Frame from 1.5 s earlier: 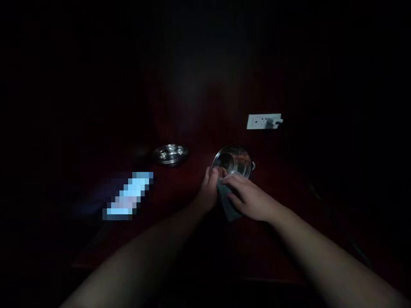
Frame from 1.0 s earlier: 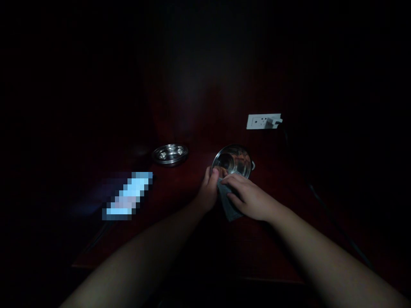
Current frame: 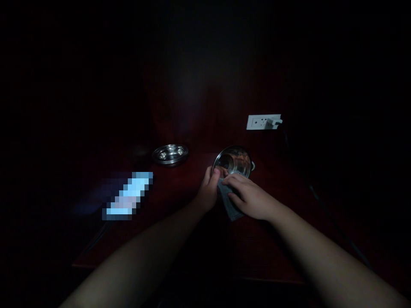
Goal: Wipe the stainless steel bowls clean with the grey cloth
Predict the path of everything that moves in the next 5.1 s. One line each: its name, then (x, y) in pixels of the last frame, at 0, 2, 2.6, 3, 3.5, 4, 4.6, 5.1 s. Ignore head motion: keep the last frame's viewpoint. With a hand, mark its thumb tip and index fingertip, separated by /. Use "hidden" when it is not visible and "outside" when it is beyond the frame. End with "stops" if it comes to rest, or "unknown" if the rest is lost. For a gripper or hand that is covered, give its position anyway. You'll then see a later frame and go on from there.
stainless steel bowl: (232, 166) (229, 164) (229, 164) (229, 164) (222, 171) (226, 166) (229, 167) (231, 169)
grey cloth: (229, 199) (224, 195) (224, 196) (222, 193) (227, 189) (221, 187) (221, 189) (224, 190)
left hand: (215, 168)/(224, 171) (211, 161)/(222, 169) (208, 164)/(224, 175) (207, 163)/(225, 176) (204, 157)/(221, 162) (212, 174)/(216, 165) (210, 165)/(219, 162) (214, 166)/(219, 161)
right hand: (231, 195)/(221, 186) (232, 196)/(218, 183) (228, 198)/(215, 181) (228, 197)/(214, 180) (235, 197)/(220, 191) (228, 200)/(216, 183) stops

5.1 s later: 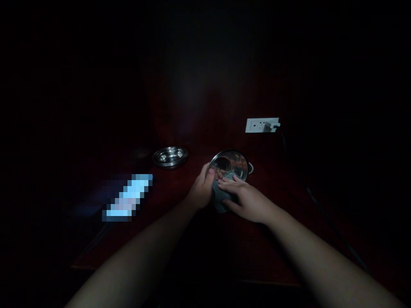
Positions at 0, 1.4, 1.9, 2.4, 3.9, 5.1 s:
left hand: (212, 168)/(218, 164) (217, 179)/(218, 174) (216, 180)/(219, 174) stops

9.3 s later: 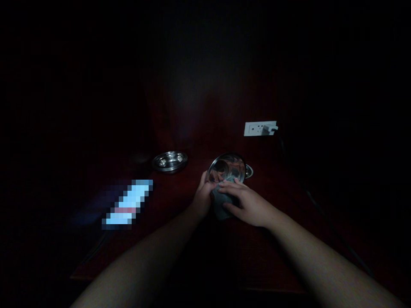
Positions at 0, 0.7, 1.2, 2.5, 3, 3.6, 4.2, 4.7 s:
right hand: (226, 206)/(216, 190) (226, 206)/(216, 190) (226, 206)/(216, 191) (226, 211)/(212, 189) (227, 207)/(218, 194) (228, 202)/(225, 202) (228, 207)/(227, 203) (228, 204)/(228, 204)

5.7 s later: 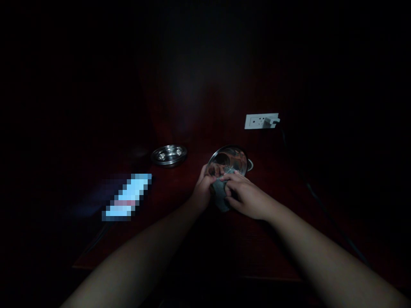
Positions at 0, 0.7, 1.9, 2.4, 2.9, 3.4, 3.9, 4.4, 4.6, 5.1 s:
right hand: (229, 198)/(230, 199) (232, 201)/(234, 200) (229, 193)/(227, 195) (226, 198)/(220, 188) stops

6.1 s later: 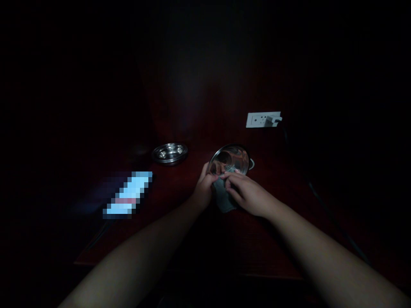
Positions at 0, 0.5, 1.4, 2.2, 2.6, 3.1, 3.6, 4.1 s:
right hand: (229, 189)/(227, 192) (227, 197)/(220, 186) (222, 208)/(212, 177) (222, 220)/(216, 169) (232, 199)/(214, 177) (230, 210)/(214, 177) (223, 199)/(214, 181) (225, 196)/(216, 182)

